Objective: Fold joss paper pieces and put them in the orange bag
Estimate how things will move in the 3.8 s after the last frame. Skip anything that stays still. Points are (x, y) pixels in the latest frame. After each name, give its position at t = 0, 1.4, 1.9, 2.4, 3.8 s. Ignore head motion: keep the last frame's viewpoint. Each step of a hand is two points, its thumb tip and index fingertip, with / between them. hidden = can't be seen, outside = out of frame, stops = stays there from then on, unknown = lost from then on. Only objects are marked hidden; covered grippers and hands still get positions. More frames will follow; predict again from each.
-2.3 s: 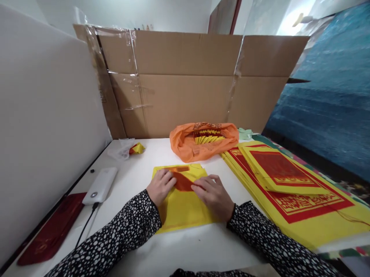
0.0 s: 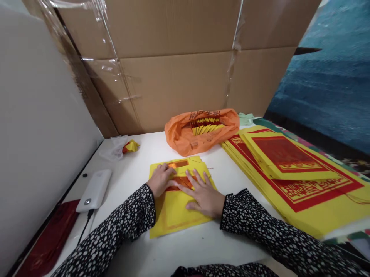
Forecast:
yellow joss paper with copper foil: (180, 181) (181, 188) (182, 185) (183, 183) (174, 170)
left hand: (178, 182)/(176, 175) (178, 196)/(182, 187) (180, 187)/(175, 190) (181, 186)/(174, 189) (171, 180)/(166, 162)
right hand: (185, 207)/(178, 185) (185, 190)/(185, 192) (186, 217)/(180, 197) (185, 222)/(181, 197) (177, 180)/(174, 174)

